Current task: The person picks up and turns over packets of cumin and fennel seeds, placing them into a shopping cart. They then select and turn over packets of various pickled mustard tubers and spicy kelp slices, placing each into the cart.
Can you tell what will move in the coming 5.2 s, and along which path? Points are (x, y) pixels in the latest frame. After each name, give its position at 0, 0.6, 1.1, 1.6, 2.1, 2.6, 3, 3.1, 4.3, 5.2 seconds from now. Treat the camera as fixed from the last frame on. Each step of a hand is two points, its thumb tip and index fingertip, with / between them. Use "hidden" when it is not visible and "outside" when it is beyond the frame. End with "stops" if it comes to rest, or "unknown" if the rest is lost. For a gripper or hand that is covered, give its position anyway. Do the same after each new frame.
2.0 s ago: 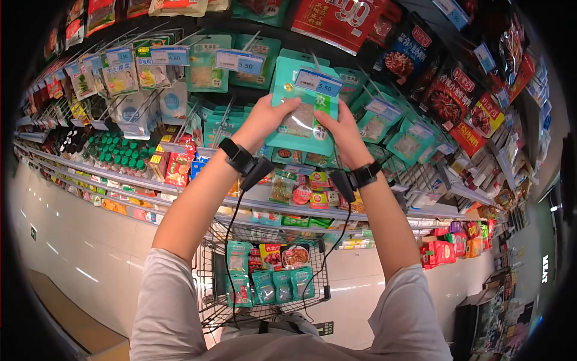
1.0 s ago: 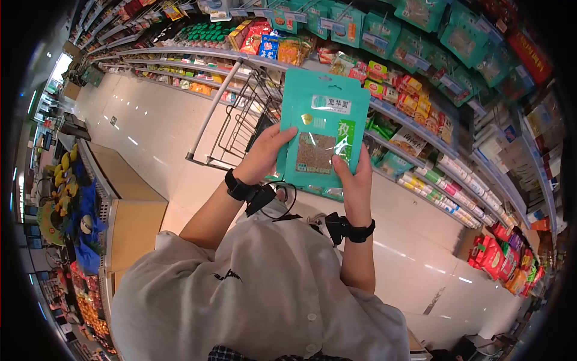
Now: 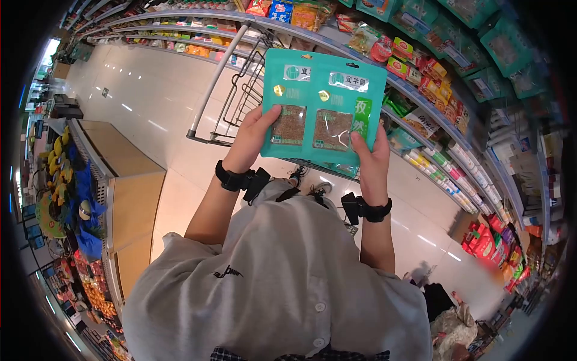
teal cumin packet: (343, 110) (351, 94) (360, 101) (357, 103) (364, 105) (382, 121) (425, 143) (424, 143) (398, 157) (389, 159)
teal cumin packet: (288, 104) (293, 78) (307, 78) (306, 80) (312, 84) (331, 98) (344, 89) (341, 88) (365, 134) (349, 144)
left hand: (277, 107)/(289, 107) (285, 85)/(294, 83) (299, 84)/(307, 83) (299, 88)/(308, 87) (306, 93)/(316, 90) (325, 105)/(335, 102) (321, 90)/(331, 87) (317, 86)/(327, 84) (343, 123)/(350, 123) (331, 145)/(336, 138)
right hand: (357, 131)/(363, 118) (357, 116)/(370, 103) (366, 122)/(375, 112) (363, 123)/(374, 111) (372, 126)/(381, 116) (387, 145)/(397, 132) (417, 167)/(427, 158) (421, 170)/(428, 161) (378, 170)/(379, 156) (364, 173)/(364, 159)

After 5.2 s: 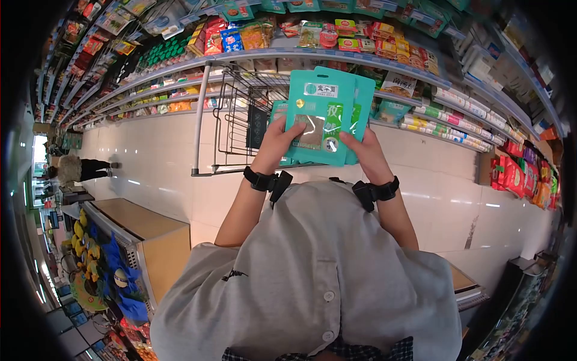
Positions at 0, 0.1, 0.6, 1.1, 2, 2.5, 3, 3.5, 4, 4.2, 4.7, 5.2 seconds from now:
teal cumin packet: (359, 113) (348, 112) (331, 101) (359, 95) (369, 86) (320, 91) (296, 89) (306, 103) hidden hidden hidden hidden
teal cumin packet: (319, 117) (309, 116) (238, 105) (206, 119) (195, 122) (200, 119) (261, 106) (292, 144) (300, 119) (300, 124) stops
wire shopping cart: (266, 122) (266, 122) (266, 122) (266, 122) (266, 122) (266, 122) (266, 122) (266, 122) (266, 122) (266, 122) (266, 122) (277, 93)
left hand: (303, 123)/(307, 118) (287, 122)/(292, 117) (217, 125)/(222, 116) (212, 117)/(222, 117) (208, 114)/(218, 110) (207, 108)/(227, 99) (240, 101)/(249, 99) (282, 130)/(282, 130) (298, 117)/(288, 109) (300, 128)/(295, 118) (284, 112)/(274, 101) (198, 145)/(182, 145)
right hand: (341, 134)/(338, 124) (331, 136)/(329, 127) (338, 118)/(337, 109) (343, 108)/(326, 104) (351, 93)/(318, 96) (319, 86)/(300, 93) (312, 92)/(305, 89) (312, 121)/(305, 132) (305, 119)/(307, 119) (303, 122)/(315, 118) (314, 128)/(318, 127) (318, 168)/(318, 166)

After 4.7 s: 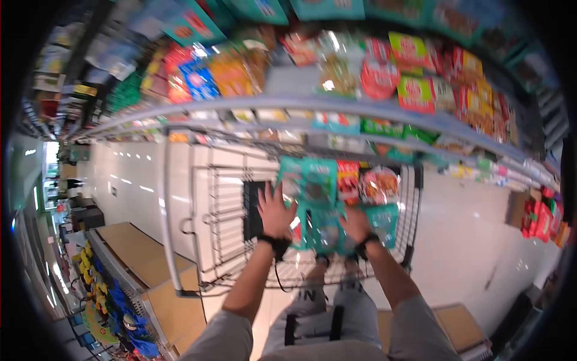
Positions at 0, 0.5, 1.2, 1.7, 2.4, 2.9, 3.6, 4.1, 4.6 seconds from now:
wire shopping cart: (293, 212) (288, 207) (255, 224) (224, 223) (218, 187) (190, 211) stops
left hand: (295, 203)/(279, 183) (174, 265)/(157, 259) (162, 260)/(167, 260) (146, 249)/(151, 251) (141, 235)/(143, 242) (89, 209)/(89, 193) (69, 247)/(67, 219) outside/(96, 353) unknown
right hand: (339, 215)/(345, 212) (340, 280)/(340, 271) (302, 273)/(309, 265) (237, 268)/(244, 245) unknown

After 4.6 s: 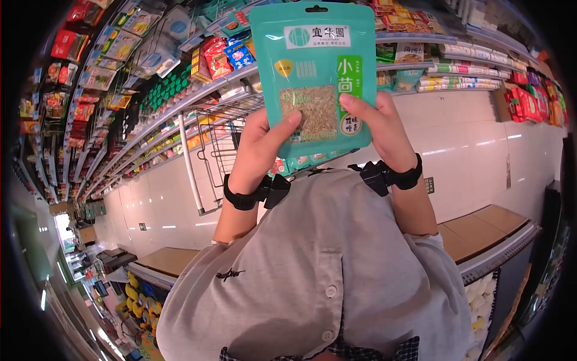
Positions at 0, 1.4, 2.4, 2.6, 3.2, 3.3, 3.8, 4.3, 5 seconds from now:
teal fennel seed packet: (316, 79) (410, 119) (398, 140) (351, 158) (243, 166) (233, 167) (211, 143) (275, 103) (248, 92)
left hand: (299, 116)/(308, 109) (388, 130)/(385, 107) (392, 183)/(397, 151) (328, 191)/(359, 173) (205, 189)/(255, 166) (198, 187)/(244, 171) (181, 161)/(221, 142) (248, 122)/(259, 121) (226, 118)/(238, 109)
right hand: (345, 99)/(333, 96) (449, 143)/(421, 113) (415, 143)/(412, 113) (380, 121)/(374, 116) (242, 128)/(259, 133) (230, 130)/(243, 135) (218, 115)/(229, 113) (284, 72)/(290, 75) (265, 89)/(261, 96)

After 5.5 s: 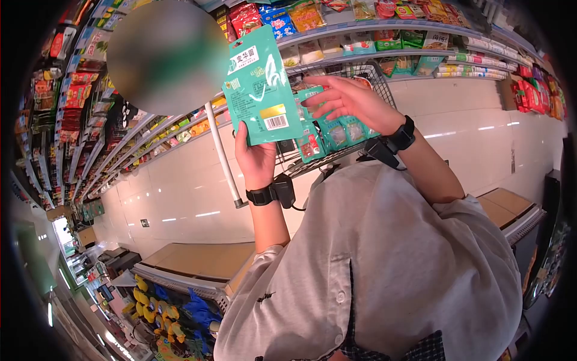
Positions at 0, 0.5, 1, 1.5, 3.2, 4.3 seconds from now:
teal fennel seed packet: (260, 88) (352, 120) (347, 116) (337, 102) (264, 122) (264, 122)
wire shopping cart: (293, 131) (293, 131) (293, 131) (293, 131) (285, 126) (226, 158)
left hand: (239, 123)/(249, 107) (309, 137)/(321, 137) (336, 115)/(331, 118) (339, 111)/(332, 108) (211, 181)/(201, 176) outside
right hand: (335, 74)/(310, 80) (327, 130)/(311, 117) (354, 107)/(349, 108) (346, 103)/(348, 98) (362, 156)/(359, 152) outside

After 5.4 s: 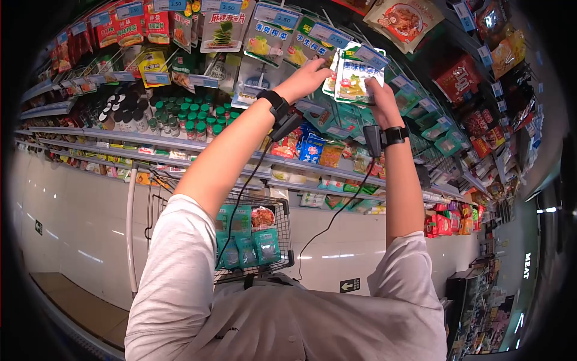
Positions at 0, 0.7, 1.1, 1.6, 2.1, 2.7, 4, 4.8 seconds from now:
green and silver pickled mustard packet: (360, 77) (326, 164) (334, 200) (326, 210) (288, 220) (270, 218) (270, 230) (307, 260)
green and silver pickled mustard packet: (336, 72) (322, 156) (325, 205) (314, 224) (262, 240) (231, 237) (267, 242) (317, 269)
left hand: (331, 72)/(323, 59) (333, 181)/(330, 172) (329, 215)/(324, 213) (314, 233)/(308, 229) (260, 249)/(260, 239) (229, 246)/(227, 238) (260, 242)/(269, 240) (322, 280)/(309, 264)
right hand: (367, 80)/(362, 80) (346, 177)/(343, 169) (353, 209)/(347, 207) (348, 224)/(336, 219) (311, 225)/(293, 228) (280, 225)/(268, 228) (278, 241)/(274, 226) (326, 271)/(314, 268)

